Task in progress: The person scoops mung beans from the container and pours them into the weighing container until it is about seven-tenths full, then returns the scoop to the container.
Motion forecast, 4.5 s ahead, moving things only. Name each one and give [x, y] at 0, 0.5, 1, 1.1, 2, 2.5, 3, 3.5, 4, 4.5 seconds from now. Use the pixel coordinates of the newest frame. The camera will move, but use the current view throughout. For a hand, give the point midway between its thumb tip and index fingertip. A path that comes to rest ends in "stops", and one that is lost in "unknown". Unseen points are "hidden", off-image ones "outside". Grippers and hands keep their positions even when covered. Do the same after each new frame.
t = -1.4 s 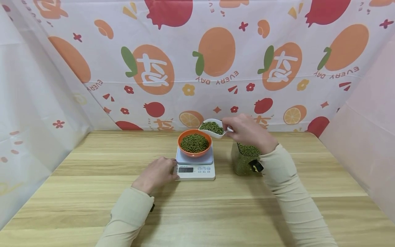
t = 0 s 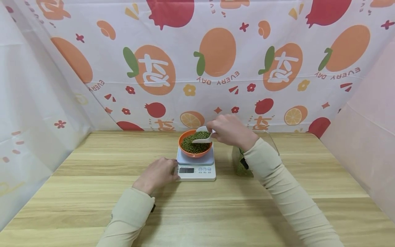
white plastic scoop: [203, 136] [207, 132] [211, 129] [211, 128] [209, 124] [210, 124] [210, 125] [215, 125] [224, 122] [228, 123]
right hand: [201, 136] [205, 131] [210, 127] [210, 125] [207, 122] [208, 121] [207, 124] [213, 128] [224, 124] [227, 127]

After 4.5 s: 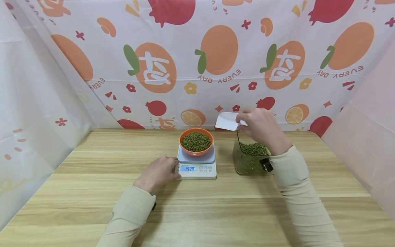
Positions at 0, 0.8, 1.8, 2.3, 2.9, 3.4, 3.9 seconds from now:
white plastic scoop: [229, 121] [236, 124] [246, 128] [252, 131] [254, 137] [251, 143] hidden
right hand: [228, 126] [235, 129] [246, 133] [251, 136] [253, 141] [250, 145] unknown

